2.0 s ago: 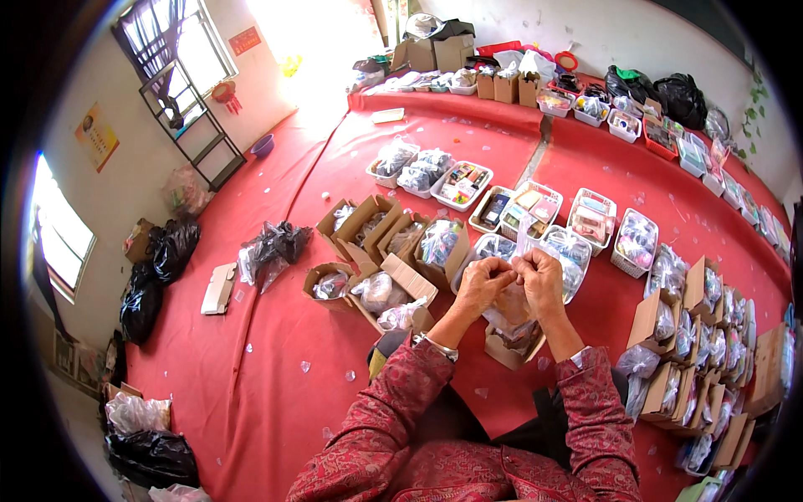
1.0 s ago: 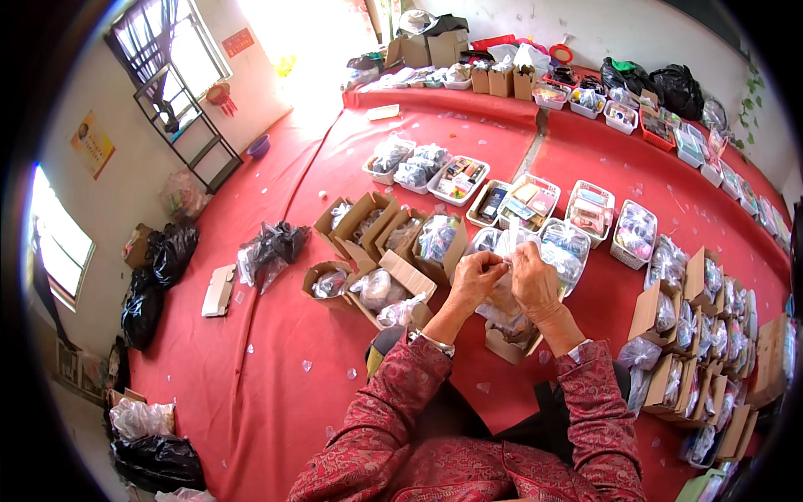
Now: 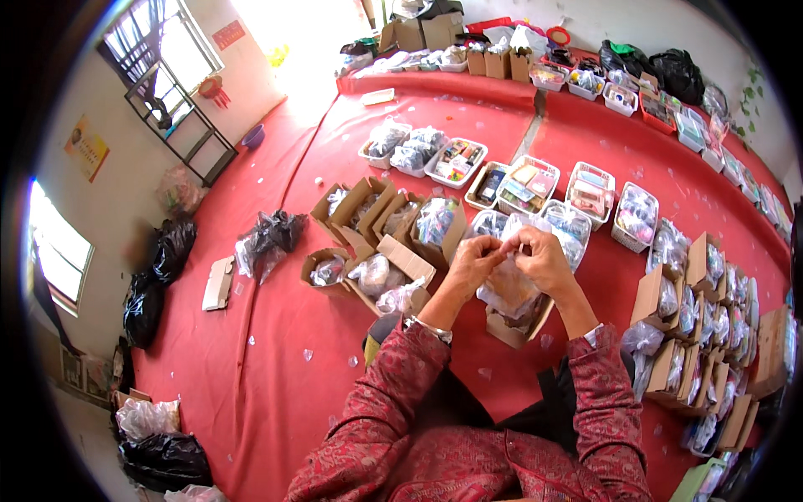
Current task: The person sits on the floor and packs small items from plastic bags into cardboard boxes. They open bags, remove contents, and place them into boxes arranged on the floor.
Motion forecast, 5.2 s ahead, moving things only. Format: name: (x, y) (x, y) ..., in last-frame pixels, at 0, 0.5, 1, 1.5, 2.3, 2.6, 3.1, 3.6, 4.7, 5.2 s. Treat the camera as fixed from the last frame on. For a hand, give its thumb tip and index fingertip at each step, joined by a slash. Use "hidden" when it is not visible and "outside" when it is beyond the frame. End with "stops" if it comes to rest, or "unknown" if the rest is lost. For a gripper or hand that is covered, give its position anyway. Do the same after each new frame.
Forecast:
clear plastic bag of yellow-brown items: (509, 281) (503, 270) (503, 268) (517, 262) (528, 255) (532, 277) (525, 299) (524, 296) (524, 308) (524, 308)
clear plastic bag of grey-purple items: (641, 339) (641, 339) (641, 339) (641, 339) (641, 339) (641, 339) (641, 339) (641, 339) (637, 342) (632, 308)
left hand: (502, 253)/(503, 252) (493, 241)/(493, 244) (486, 239)/(483, 237) (488, 240)/(509, 237) (484, 221)/(495, 222) (473, 238)/(479, 234) (482, 240)/(489, 234) (502, 250)/(509, 247) (515, 262)/(516, 261) (519, 264)/(524, 263)
right hand: (516, 253)/(505, 249) (515, 244)/(515, 240) (518, 232)/(518, 233) (543, 221)/(540, 218) (541, 225)/(536, 222) (539, 262)/(540, 265) (530, 293)/(525, 290) (518, 311)/(519, 308) (643, 342)/(644, 342) (642, 315)/(639, 315)

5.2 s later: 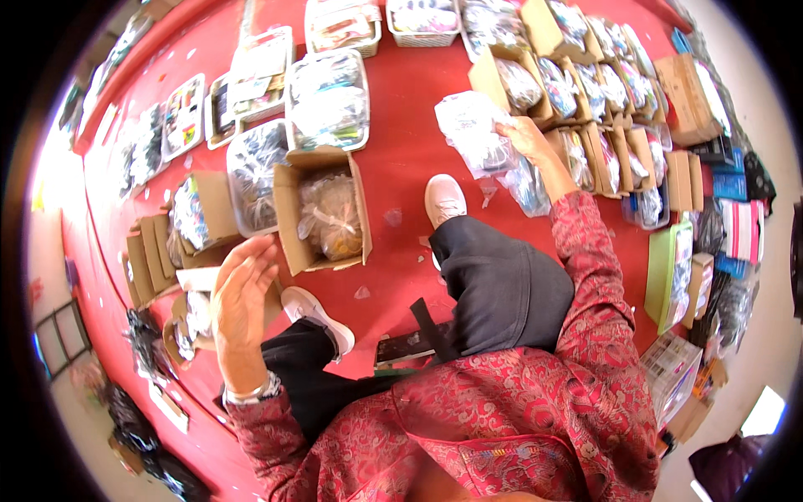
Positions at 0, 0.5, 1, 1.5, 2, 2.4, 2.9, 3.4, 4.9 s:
clear plastic bag of grey-purple items: (476, 132) (236, 235) (195, 316) (195, 282) (204, 304) (211, 300) (240, 226) (296, 180) (323, 185)
left hand: (246, 261)/(257, 238) (201, 259)/(237, 217) (170, 286)/(196, 240) (150, 308)/(174, 260) (184, 282)/(197, 245) (191, 284)/(200, 249) (166, 297)/(181, 268) (164, 297)/(173, 279) (218, 252)/(229, 244)
right hand: (497, 129)/(493, 129) (294, 165)/(292, 167) (214, 311)/(205, 248) (224, 234)/(204, 226) (212, 254)/(224, 239) (224, 264)/(233, 237) (255, 199)/(253, 183) (304, 170)/(292, 148) (330, 146)/(332, 138)

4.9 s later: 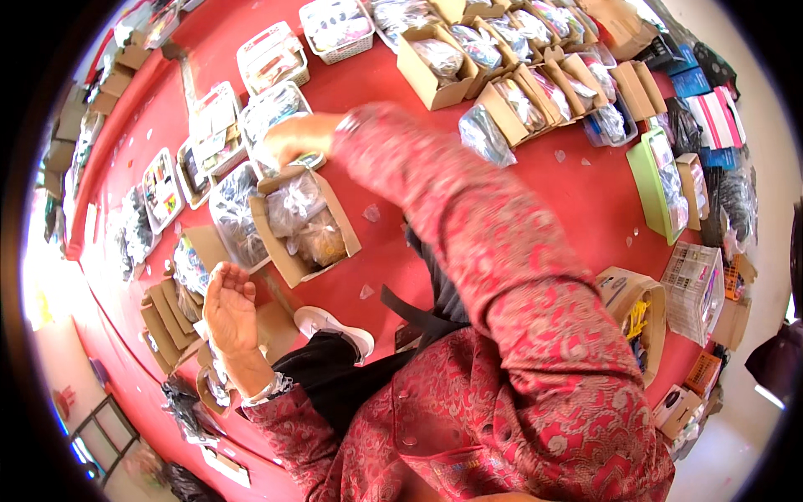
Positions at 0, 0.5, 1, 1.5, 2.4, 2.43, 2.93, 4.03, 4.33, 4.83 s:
clear plastic bag of blue-green items: (486, 134) (482, 134) (467, 138) (444, 151) (460, 140) (461, 139) (464, 138) (368, 116) (198, 440) (196, 386)
left hand: (215, 275)/(223, 266) (232, 272)/(241, 265) (244, 262)/(252, 257) (242, 267)/(250, 261) (249, 263)/(255, 260) (249, 263)/(255, 259) (251, 261)/(258, 258) (263, 259)/(270, 237) (247, 345)/(249, 247) (229, 305)/(221, 268)
right hand: (287, 166)/(288, 159) (495, 157)/(511, 150) (471, 163)/(470, 160) (446, 168)/(458, 150) (469, 153)/(469, 145) (468, 152)/(467, 143) (467, 146)/(468, 142) (427, 5)/outside (199, 198)/(181, 192) (219, 182)/(203, 180)

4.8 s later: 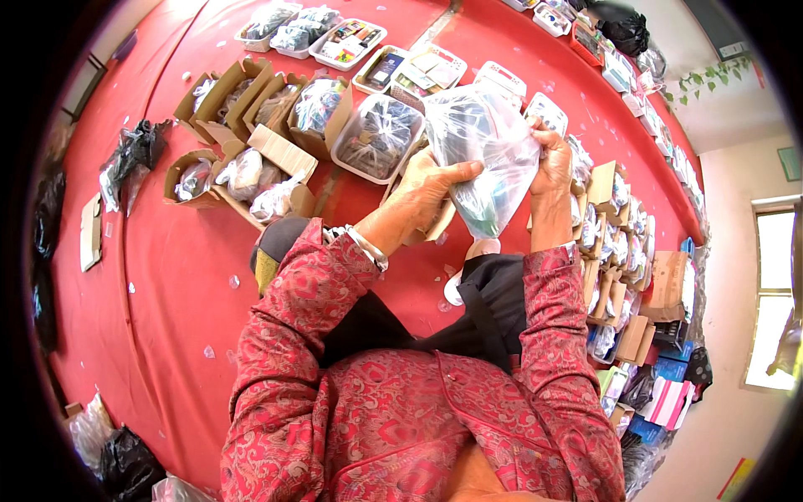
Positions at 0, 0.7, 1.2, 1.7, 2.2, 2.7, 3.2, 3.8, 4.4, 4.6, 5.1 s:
clear plastic bag of blue-green items: (483, 157) (460, 181) (458, 173) (453, 164) (474, 165) (471, 331) (431, 349) (423, 323) (425, 323) (431, 315) (430, 318)
left hand: (480, 167)/(478, 149) (459, 159)/(475, 149) (454, 144)/(474, 145) (443, 151)/(465, 159) (467, 181)/(468, 154) (439, 314)/(451, 302) (436, 311)/(424, 287) (425, 287)/(424, 277) (428, 291)/(424, 273) (426, 289)/(424, 266) (410, 264)/(412, 279)
right hand: (535, 135)/(531, 123) (519, 145)/(498, 112) (497, 134)/(491, 117) (490, 124)/(487, 125) (535, 153)/(534, 146) (485, 306)/(485, 295) (436, 299)/(439, 294) (437, 298)/(443, 289) (436, 286)/(441, 271) (460, 257)/(461, 255) (476, 283)/(478, 284)

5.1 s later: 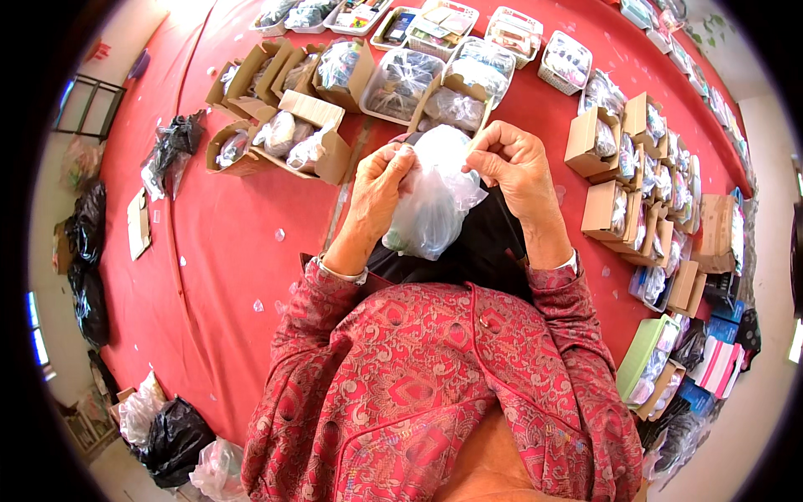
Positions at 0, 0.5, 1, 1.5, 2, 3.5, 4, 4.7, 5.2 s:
left hand: (411, 151)/(415, 167) (412, 156)/(420, 168) (406, 159)/(413, 168) (417, 158)/(425, 170) (407, 155)/(415, 166) (446, 172)/(435, 183) (447, 173)/(435, 183) (450, 177)/(444, 182) (449, 174)/(446, 175)
right hand: (469, 153)/(472, 155) (469, 182)/(474, 173) (449, 220)/(449, 205) (435, 172)/(447, 166) (452, 193)/(458, 189) (486, 135)/(483, 139) (460, 134)/(457, 137) (459, 135)/(461, 140) (447, 142)/(450, 144)

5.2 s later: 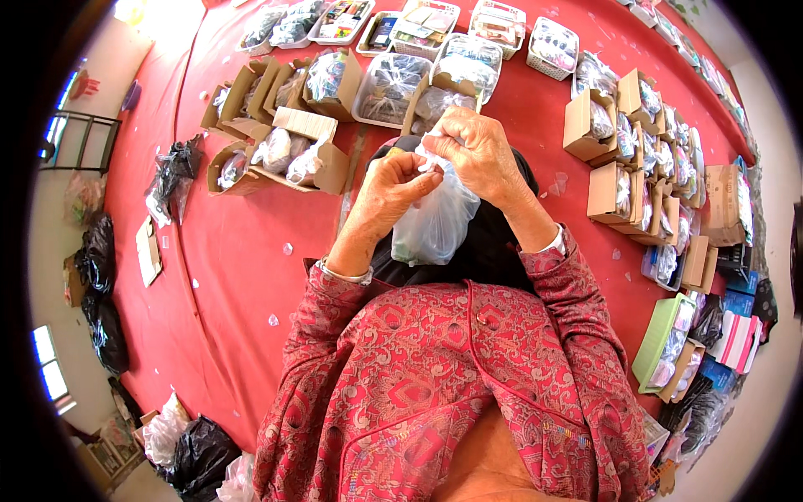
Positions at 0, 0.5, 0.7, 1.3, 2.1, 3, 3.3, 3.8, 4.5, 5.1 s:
left hand: (438, 174)/(436, 176) (434, 170)/(435, 174) (436, 173)/(437, 174) (438, 176)/(435, 180) (442, 178)/(437, 179) (444, 183)/(437, 179) (440, 175)/(440, 183) (422, 163)/(430, 174) (396, 162)/(402, 162) (397, 160)/(396, 149)
right hand: (431, 143)/(435, 144) (434, 153)/(442, 160) (432, 140)/(446, 152) (453, 127)/(458, 140) (460, 133)/(467, 156) (474, 125)/(452, 114) (485, 104)/(486, 87) (437, 146)/(438, 153) (443, 220)/(430, 222) (442, 167)/(436, 157)

